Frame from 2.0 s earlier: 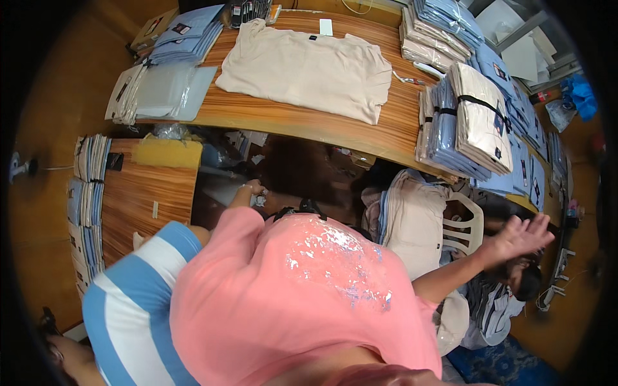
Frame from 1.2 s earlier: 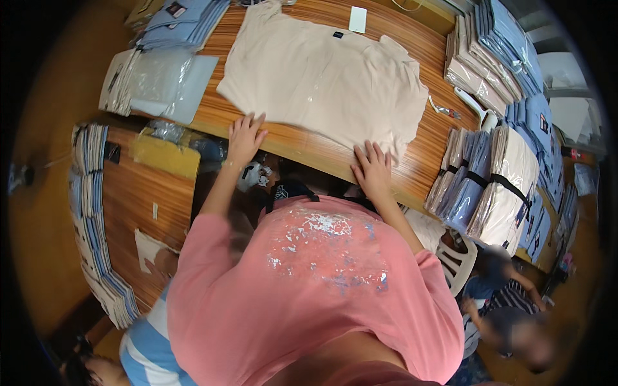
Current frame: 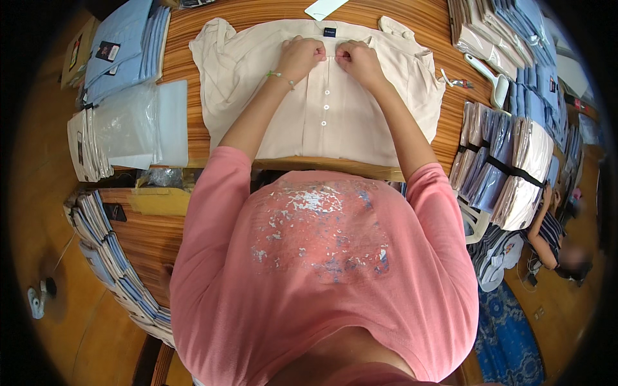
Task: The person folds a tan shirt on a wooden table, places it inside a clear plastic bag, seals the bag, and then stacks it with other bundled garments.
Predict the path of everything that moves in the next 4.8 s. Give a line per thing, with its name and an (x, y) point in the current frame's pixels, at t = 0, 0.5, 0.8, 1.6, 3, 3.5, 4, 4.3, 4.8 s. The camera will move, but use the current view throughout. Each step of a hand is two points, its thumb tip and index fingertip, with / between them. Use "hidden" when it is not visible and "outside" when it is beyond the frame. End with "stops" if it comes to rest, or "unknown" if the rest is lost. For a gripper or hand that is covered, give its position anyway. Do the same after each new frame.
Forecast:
tan buttoned shirt: (321, 95) (326, 96) (332, 98) (347, 61) (320, 80) (318, 74) (297, 85) stops
left hand: (324, 57)/(320, 58) (253, 63)/(241, 55) (238, 38)/(232, 33) outside (195, 61)/(175, 57) (225, 29)/(216, 14) (207, 130)/(198, 118) (141, 163)/(135, 162) (85, 180)/(81, 175)
right hand: (339, 58)/(341, 56) (413, 70)/(418, 63) (461, 88)/(468, 88) (270, 193)/(264, 166) (414, 160)/(434, 144) (415, 37)/(426, 21) (429, 152)/(440, 133) (402, 132)/(408, 109) (323, 125)/(315, 98)

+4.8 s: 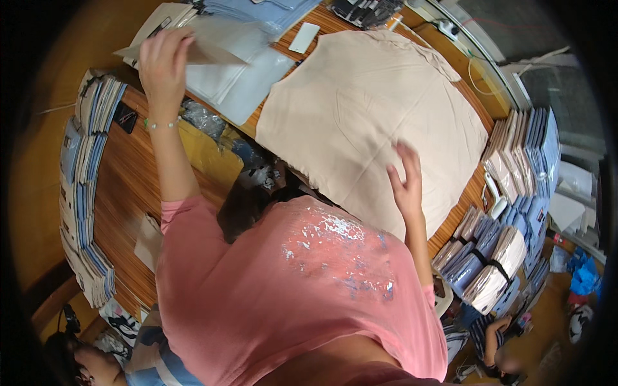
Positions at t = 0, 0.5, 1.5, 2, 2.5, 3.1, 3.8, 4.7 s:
tan buttoned shirt: (375, 124) (375, 124) (375, 124) (375, 124) (376, 142) (402, 128) (406, 127) (366, 113)
thin cardboard sheet: (193, 50) (377, 145) (338, 98) (319, 95) stops
left hand: (189, 38)/(190, 30) (300, 97)/(310, 87) (315, 125)/(323, 107) (311, 170)/(311, 166) (280, 154)/(291, 159) (369, 119)/(380, 109) (373, 108)/(377, 103) (311, 111)/(303, 90)
right hand: (389, 166)/(398, 144) (403, 179)/(405, 174) (373, 122)/(388, 109) (402, 178)/(411, 175) (412, 246)/(416, 243) (456, 201)/(454, 199) (438, 191)/(452, 187) (347, 34)/(353, 36)

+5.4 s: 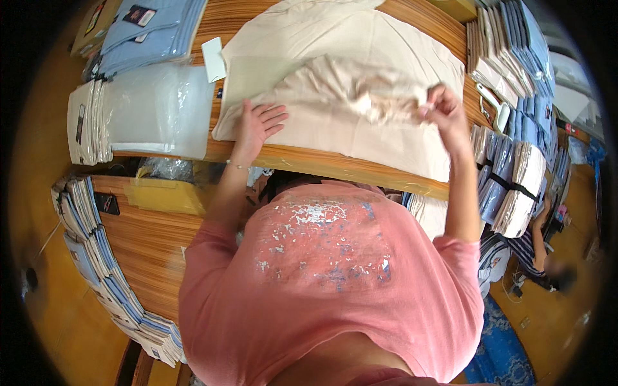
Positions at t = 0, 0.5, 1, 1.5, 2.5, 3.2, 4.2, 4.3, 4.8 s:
tan buttoned shirt: (343, 87) (354, 91) (355, 87) (355, 111) (346, 112) (324, 113) (348, 116) (349, 113) (353, 118)
left hand: (249, 100)/(275, 104) (216, 135)/(200, 130) outside (242, 119)/(241, 111) (290, 134)/(294, 126) (277, 64)/(280, 76) (335, 106)/(333, 86) (376, 135)/(380, 121) (359, 150)/(361, 145)
right hand: (418, 109)/(430, 104) (421, 129)/(419, 120) (459, 66)/(460, 64) (454, 164)/(455, 159) (442, 169)/(439, 154) (297, 182)/(287, 172) (450, 133)/(455, 132) (454, 137)/(457, 138) (435, 171)/(435, 167)

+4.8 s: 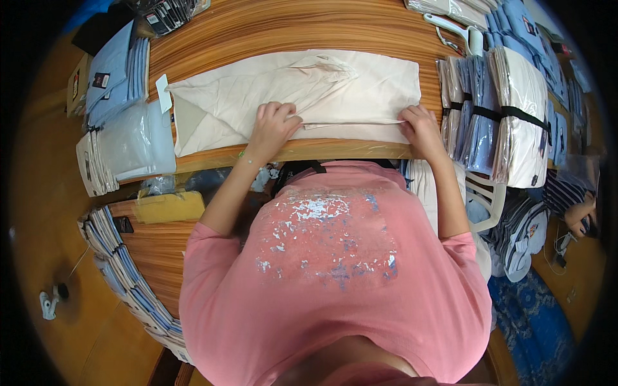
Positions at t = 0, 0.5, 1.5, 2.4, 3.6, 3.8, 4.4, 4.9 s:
tan buttoned shirt: (299, 98) (308, 92) (273, 99) (262, 113) (287, 101) (289, 100) (286, 98) (288, 95)
left hand: (299, 126)/(299, 120) (331, 124)/(333, 106) (316, 96)/(314, 86) (302, 129)/(309, 123) (229, 108)/(226, 106) (232, 106)/(229, 104) (222, 105)/(222, 103) (219, 102)/(222, 102)
right hand: (405, 127)/(403, 122) (419, 67)/(425, 64) (363, 96)/(359, 86) (363, 79)/(356, 75) (275, 45)/(278, 48) (275, 46)/(277, 47) (273, 43)/(271, 40) (275, 42)/(272, 32)

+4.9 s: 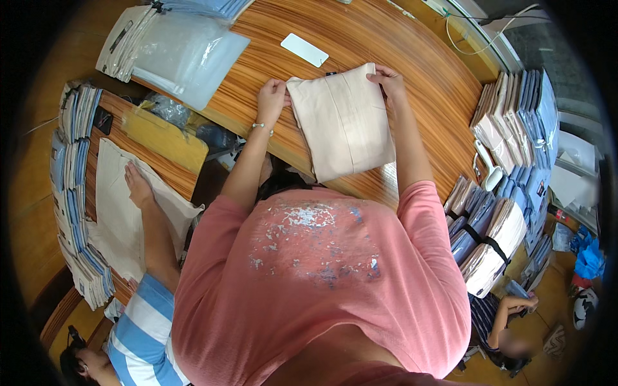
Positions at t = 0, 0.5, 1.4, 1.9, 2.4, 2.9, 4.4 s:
tan buttoned shirt: (343, 124) (343, 120) (354, 145) (353, 142) (366, 129) (367, 132) (362, 141)
small metal thread snips: (477, 167) (477, 167) (477, 167) (477, 167) (477, 167) (477, 167) (391, 188)
left hand: (286, 83)/(287, 86) (298, 87)/(286, 82) (294, 145)/(297, 143) (299, 150)/(301, 145) (310, 145)/(313, 129) (360, 201)/(369, 197) (351, 203)/(348, 199)
right hand: (367, 76)/(369, 66) (369, 75)/(374, 74) (370, 206)/(371, 201) (353, 201)/(355, 200) (372, 185)/(380, 186) (370, 190)/(374, 189) (392, 196)/(397, 185)

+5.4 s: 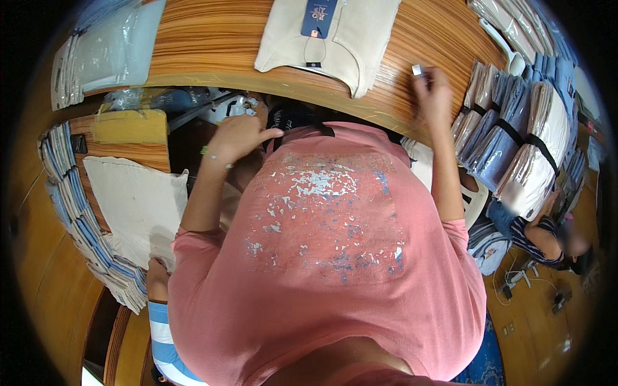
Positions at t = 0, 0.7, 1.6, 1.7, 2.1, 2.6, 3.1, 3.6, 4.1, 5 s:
tan buttoned shirt: (328, 34) (332, 19) (324, 4) stops
small metal thread snips: (418, 77) (467, 73) stops
clear plastic bag: hidden hidden (102, 56) (101, 55) (106, 54) (106, 48) (116, 40) (146, 22) outside outside
left hand: (285, 127)/(267, 127) (313, 30)/(313, 20) (108, 76)/(108, 75) (103, 67)/(98, 65) (102, 48)/(99, 44) (130, 34)/(122, 27) (139, 34)/(138, 26) (131, 42)/(131, 31) outside outside
right hand: (416, 78)/(427, 71) (358, 33)/(363, 26) (174, 32)/(172, 28) (157, 29)/(154, 25) (130, 36)/(129, 36) (133, 35)/(132, 34) (148, 19)/(150, 19) outside outside outside

